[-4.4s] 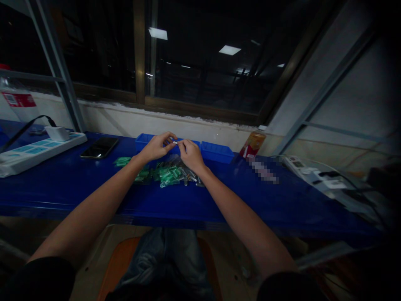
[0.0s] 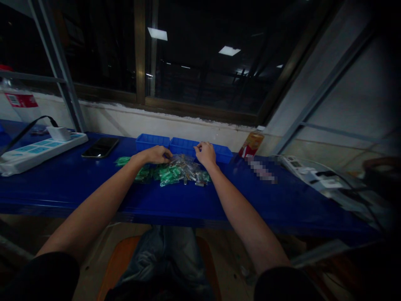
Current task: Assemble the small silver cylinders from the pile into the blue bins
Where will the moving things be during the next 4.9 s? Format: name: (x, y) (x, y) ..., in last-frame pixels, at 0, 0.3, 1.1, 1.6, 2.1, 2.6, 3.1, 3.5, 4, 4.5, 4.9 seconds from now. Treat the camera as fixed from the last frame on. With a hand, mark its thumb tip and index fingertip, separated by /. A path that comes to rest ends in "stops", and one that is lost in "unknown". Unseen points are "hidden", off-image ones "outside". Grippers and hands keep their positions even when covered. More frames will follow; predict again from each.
small clear bag with silver cylinder: hidden (169, 145) (177, 141) (177, 143) (176, 143) (177, 146) (178, 147) (173, 144) (176, 141) (179, 140) (183, 141)
left hand: (167, 161)/(173, 159) (164, 152)/(172, 149) (173, 142)/(177, 142) (173, 142)/(172, 140) (173, 139)/(174, 147) (176, 146)/(176, 148) (169, 161)/(168, 161) (172, 144)/(170, 143) (172, 136)/(172, 143) (175, 139)/(176, 140) (179, 147)/(182, 146)
right hand: (196, 146)/(197, 148) (196, 146)/(198, 149) (182, 146)/(178, 145) (183, 145)/(183, 140) (181, 144)/(179, 144) (184, 147)/(177, 149) (180, 148)/(177, 148) (176, 147)/(175, 148) (180, 147)/(175, 143) (181, 140)/(183, 143) (184, 142)/(185, 139)

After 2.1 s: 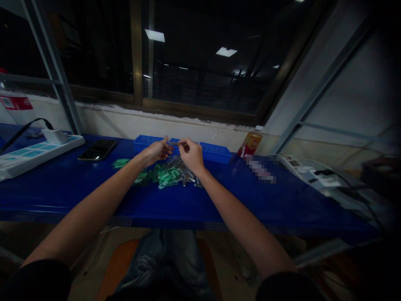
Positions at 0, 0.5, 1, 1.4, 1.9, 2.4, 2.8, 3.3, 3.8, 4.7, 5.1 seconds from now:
small clear bag with silver cylinder: (174, 144) (176, 147) (176, 149) (172, 145) (174, 143) (178, 141) (181, 142) (176, 142) (177, 143) (202, 139) (228, 146)
left hand: (172, 140)/(173, 148) (175, 147)/(174, 149) (168, 162)/(166, 163) (170, 145)/(169, 145) (170, 137)/(171, 145) (173, 140)/(174, 141) (177, 148)/(180, 147) (173, 142)/(172, 142) (179, 149)/(178, 149) (164, 157)/(164, 156) (170, 161)/(164, 164)
right hand: (180, 145)/(177, 145) (183, 148)/(176, 150) (179, 149)/(175, 149) (174, 148)/(174, 149) (178, 148)/(173, 145) (179, 141)/(181, 144) (182, 143)/(184, 140) (180, 147)/(175, 144) (181, 140)/(179, 144) (207, 140)/(206, 136) (231, 145)/(233, 143)

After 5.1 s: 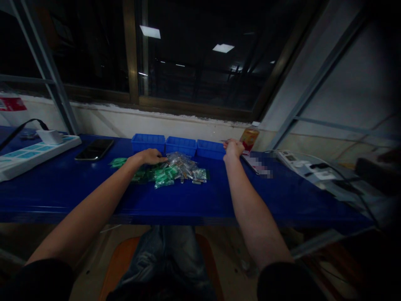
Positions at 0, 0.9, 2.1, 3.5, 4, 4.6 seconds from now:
left hand: (167, 159)/(162, 162) (160, 158)/(161, 153) (171, 145)/(171, 147) (171, 144)/(171, 147) (170, 147)/(170, 149) (167, 144)/(168, 147)
right hand: (227, 142)/(230, 139) (208, 138)/(207, 138) (175, 142)/(176, 146) (178, 143)/(178, 148) stops

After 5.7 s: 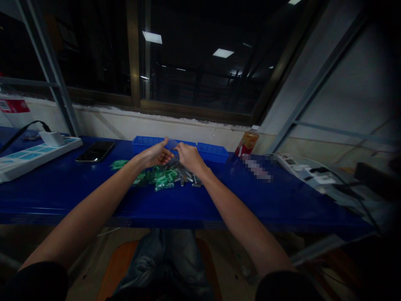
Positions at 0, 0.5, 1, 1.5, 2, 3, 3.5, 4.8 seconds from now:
small clear bag with silver cylinder: (172, 149) (171, 142) (173, 145) (170, 139) (174, 143) (210, 140) hidden hidden
left hand: (171, 138)/(172, 157) (168, 146)/(171, 144) (171, 139)/(175, 149) (166, 141)/(168, 139) (172, 144)/(176, 147) (174, 161)/(173, 160) (171, 151)/(170, 151) (173, 150)/(172, 154)
right hand: (176, 149)/(175, 150) (176, 144)/(173, 151) (179, 147)/(175, 146) (185, 145)/(181, 148) (179, 146)/(175, 144) (213, 137)/(212, 137) (194, 140)/(193, 142) (178, 148)/(178, 153)

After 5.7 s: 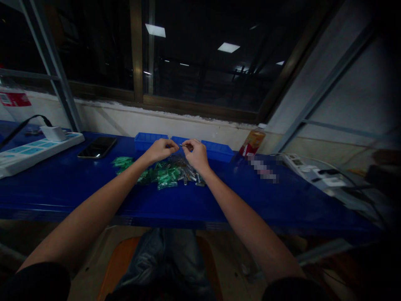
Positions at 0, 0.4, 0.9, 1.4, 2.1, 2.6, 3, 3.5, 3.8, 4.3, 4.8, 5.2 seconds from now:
small clear bag with silver cylinder: (180, 148) (177, 140) (183, 144) (180, 143) (176, 144) (182, 144) (179, 142) (181, 142) (218, 122) hidden hidden hidden
small clear bag with silver cylinder: hidden hidden hidden hidden hidden hidden hidden hidden hidden hidden (186, 162) (178, 151)
left hand: (177, 148)/(178, 150) (174, 143)/(174, 141) (181, 144)/(181, 148) (178, 144)/(178, 144) (173, 134)/(177, 144) (180, 150)/(184, 145) (177, 138)/(179, 146) (174, 147)/(183, 144) (178, 155)/(183, 151) (191, 174)/(189, 165) (181, 165)/(187, 161) (176, 147)/(178, 148)
right hand: (184, 147)/(182, 145) (178, 150)/(175, 147) (184, 144)/(179, 145) (183, 141)/(179, 146) (179, 145)/(174, 146) (186, 141)/(186, 149) (184, 146)/(178, 142) (186, 139)/(181, 145) (224, 126)/(219, 126) (215, 143)/(218, 143) (211, 145)/(211, 147) (198, 141)/(196, 143)

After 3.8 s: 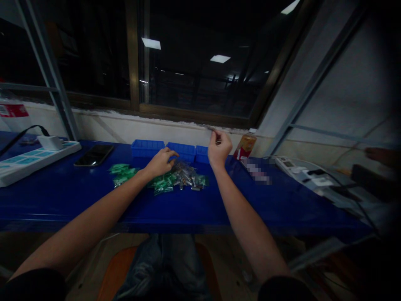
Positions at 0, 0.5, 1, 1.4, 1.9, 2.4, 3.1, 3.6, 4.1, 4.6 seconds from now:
small clear bag with silver cylinder: hidden hidden (182, 167) (174, 157) (177, 154) (176, 154) (175, 156) (175, 155) (176, 151) (177, 148)
left hand: (174, 160)/(179, 157) (186, 179)/(184, 170) (177, 171)/(182, 166) (172, 153)/(173, 154) (172, 154)/(173, 155) (172, 154)/(174, 154) (173, 153)/(173, 155) (173, 153)/(174, 154) (172, 151)/(175, 150) (177, 149)/(176, 148)
right hand: (215, 132)/(211, 132) (209, 148)/(212, 148) (205, 150)/(205, 152) (192, 146)/(191, 148) (180, 149)/(180, 152) (180, 151)/(179, 154) (178, 155)/(177, 157) (177, 155)/(176, 157) (180, 152)/(179, 150) (177, 150)/(182, 148)

